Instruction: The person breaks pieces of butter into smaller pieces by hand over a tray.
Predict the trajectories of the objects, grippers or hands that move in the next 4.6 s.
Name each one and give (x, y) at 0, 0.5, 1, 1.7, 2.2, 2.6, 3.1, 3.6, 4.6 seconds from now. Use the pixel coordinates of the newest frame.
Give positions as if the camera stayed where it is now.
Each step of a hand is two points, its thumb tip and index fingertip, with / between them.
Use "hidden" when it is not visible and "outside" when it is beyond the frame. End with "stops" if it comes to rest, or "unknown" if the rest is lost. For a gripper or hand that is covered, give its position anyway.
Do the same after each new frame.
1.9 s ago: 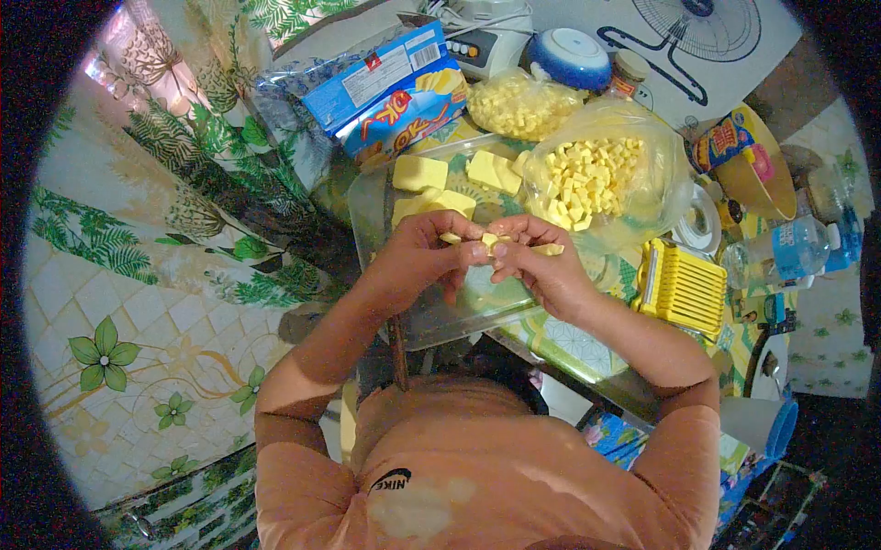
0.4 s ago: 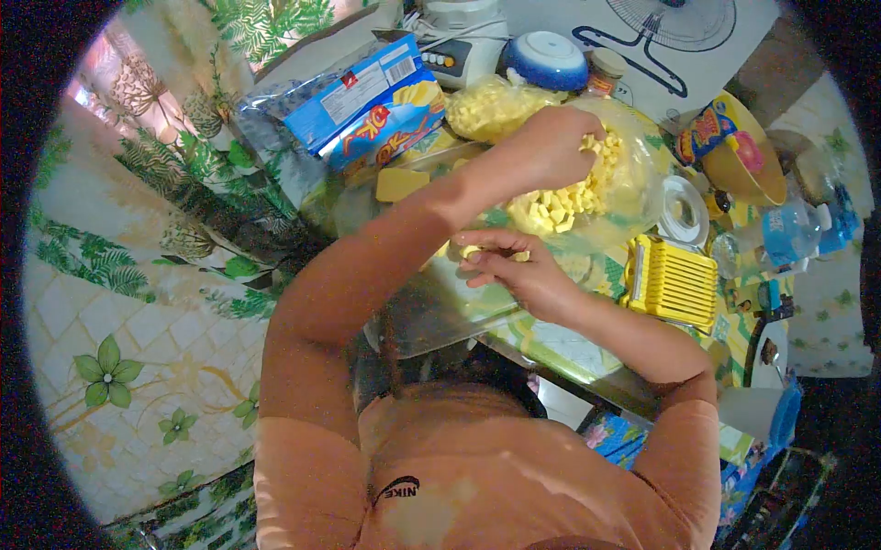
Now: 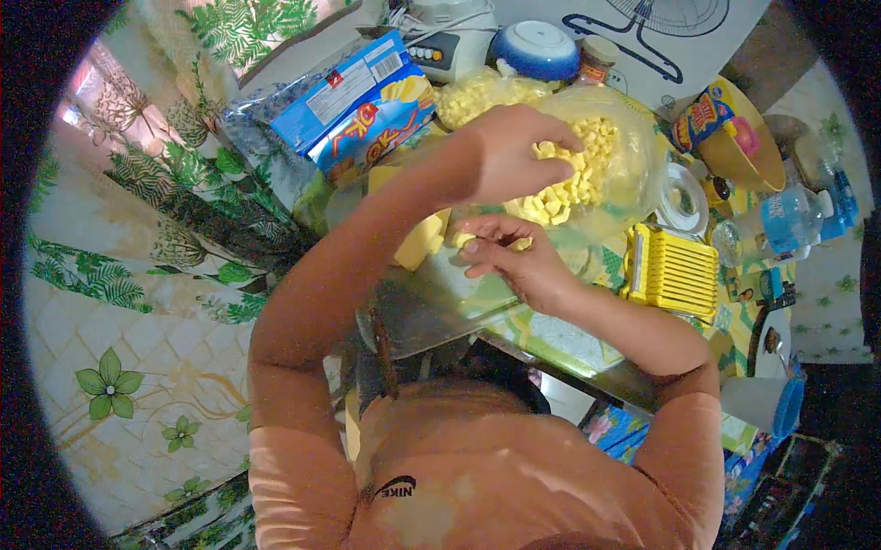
thin strip of yellow butter: (490, 242) (470, 240) (469, 241) (468, 240) (477, 235) (497, 245) (514, 239) (487, 230) (462, 231)
left hand: (567, 174)/(570, 148) (454, 245)/(451, 239) (452, 240)/(453, 242) (459, 253)/(455, 248) (435, 218)/(444, 215) (458, 233)/(460, 237) (481, 187)/(484, 178) (583, 137)/(597, 129) (460, 244)/(463, 223)
right hand: (471, 251)/(463, 232) (471, 245)/(468, 225) (474, 245)/(467, 230) (478, 243)/(474, 229) (482, 233)/(474, 223) (473, 248)/(471, 235) (480, 232)/(478, 221) (474, 250)/(474, 214) (473, 245)/(471, 220)

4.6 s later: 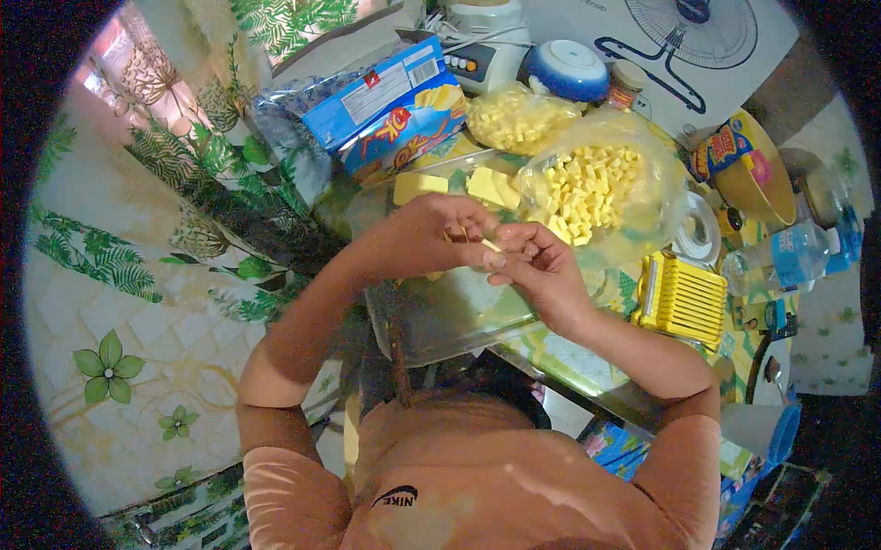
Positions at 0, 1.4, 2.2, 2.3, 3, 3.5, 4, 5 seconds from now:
left hand: (489, 259)/(492, 238) (549, 217)/(546, 205) (577, 187)/(582, 171) (557, 206)/(549, 189) (485, 256)/(486, 249) (478, 248)/(474, 241) (487, 254)/(485, 246) (486, 265)/(488, 250)
right hand: (500, 261)/(499, 236) (500, 267)/(484, 250) (498, 267)/(490, 247) (501, 265)/(492, 245) (506, 263)/(499, 246) (507, 259)/(502, 237) (503, 261)/(501, 244) (502, 257)/(487, 263)

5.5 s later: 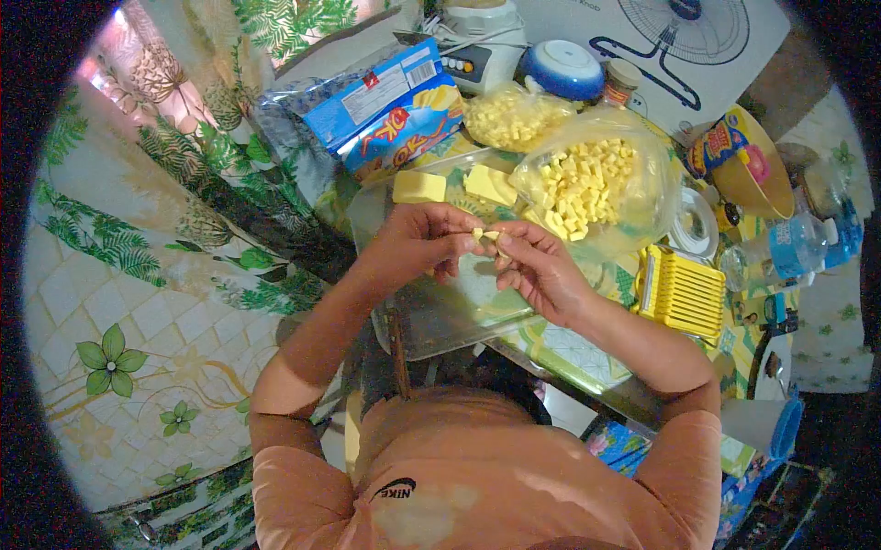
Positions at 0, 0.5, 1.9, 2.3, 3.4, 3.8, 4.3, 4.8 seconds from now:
thin strip of yellow butter: (489, 236) (489, 236) (492, 231) (493, 231) (490, 238) (497, 243) (478, 267) (476, 269)
left hand: (475, 241)/(477, 233) (483, 246)/(482, 235) (486, 241)/(478, 228) (482, 239)/(475, 226) (488, 252)/(488, 228) (475, 237)/(470, 230) (511, 207)/(502, 200) (595, 168)/(585, 157)
right hand: (508, 239)/(494, 230) (507, 239)/(491, 240) (510, 236)/(503, 231) (511, 236)/(499, 226) (511, 238)/(499, 238) (513, 238)/(494, 229) (488, 271)/(481, 261) (486, 277)/(479, 262)

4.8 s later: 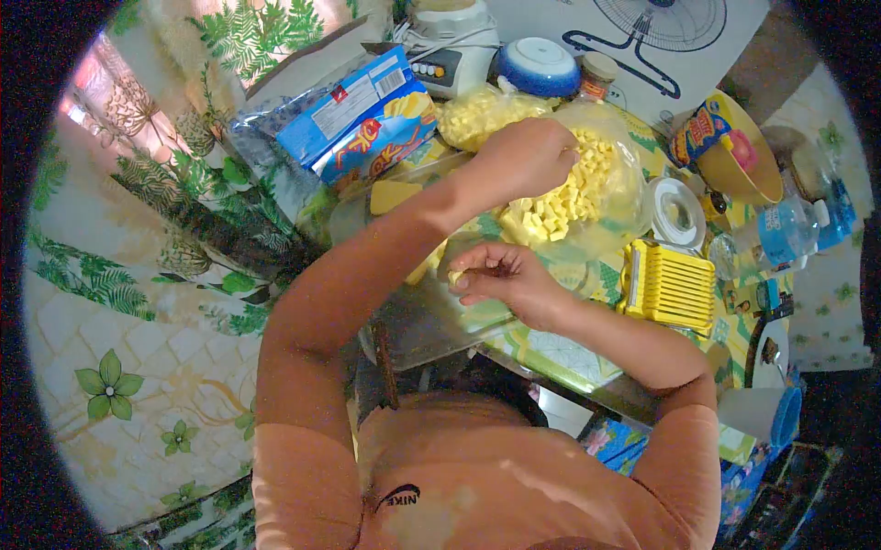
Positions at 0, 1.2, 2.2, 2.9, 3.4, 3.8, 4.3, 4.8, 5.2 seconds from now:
thin strip of yellow butter: (454, 276) (470, 246) (468, 240) (471, 239) (468, 243) (468, 242) hidden hidden hidden
left hand: (571, 166)/(560, 155) (450, 239)/(448, 241) (458, 247)/(456, 238) (462, 243)/(464, 238) (460, 243)/(465, 241) (463, 250)/(469, 243) (469, 213)/(471, 197) (569, 162)/(561, 157) (516, 200)/(512, 186)
right hand: (465, 284)/(457, 269) (478, 255)/(475, 234) (485, 249)/(485, 235) (482, 252)/(484, 235) (480, 255)/(476, 239) (478, 258)/(480, 240) (458, 293)/(452, 274) (453, 321)/(446, 306) (456, 323)/(446, 307)

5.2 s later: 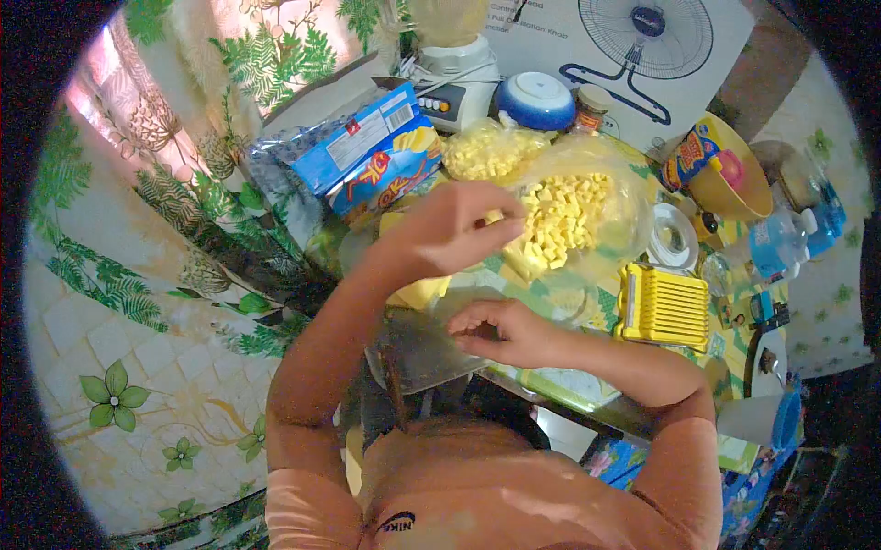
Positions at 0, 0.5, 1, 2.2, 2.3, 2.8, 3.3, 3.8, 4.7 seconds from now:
thick slab of sliced yellow butter: (421, 286) (421, 286) (421, 286) (390, 254) (402, 256) (440, 280) (444, 304) stops
left hand: (520, 231)/(515, 218) (354, 293)/(349, 277) (388, 282)/(375, 262) (363, 267)/(368, 268) (375, 272)/(378, 269) (416, 299)/(407, 272) (433, 315)/(439, 306) (434, 307)/(440, 297) (435, 316)/(436, 302)
right hand: (463, 347)/(453, 332) (458, 343)/(449, 329) (459, 343)/(451, 330) (455, 293)/(448, 262) (451, 287)/(448, 257) (438, 305)/(442, 264) (450, 326)/(448, 285) (455, 321)/(442, 271) (452, 312)/(451, 279)

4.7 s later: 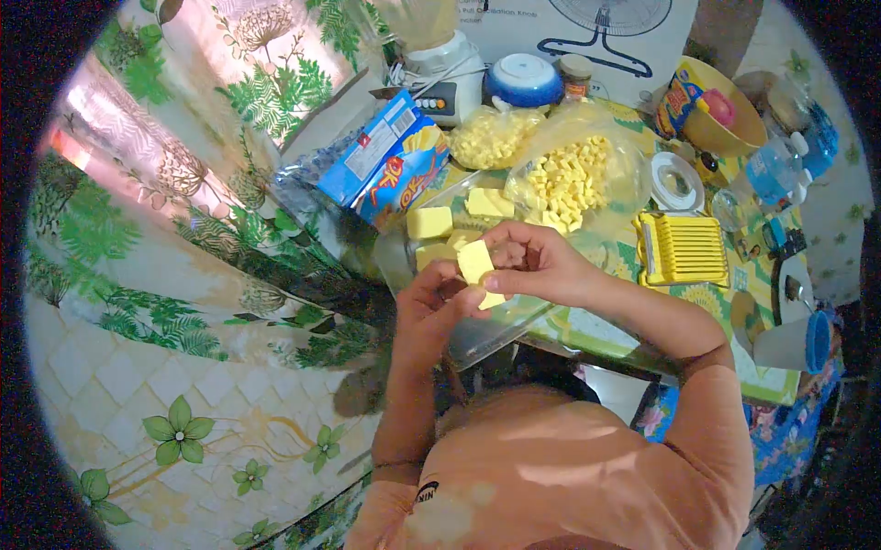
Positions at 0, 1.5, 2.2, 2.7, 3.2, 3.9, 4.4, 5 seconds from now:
left hand: (475, 289)/(473, 277) (476, 284)/(471, 263) (474, 295)/(471, 268) (475, 299)/(472, 271) (471, 295)/(471, 271) (466, 290)/(460, 261) (466, 294)/(459, 260) (456, 285)/(457, 270)
right hand: (489, 282)/(482, 255) (490, 293)/(479, 250) (492, 290)/(477, 245) (492, 293)/(471, 239) (490, 294)/(470, 240) (490, 295)/(469, 247) (492, 298)/(461, 243) (492, 298)/(461, 251)

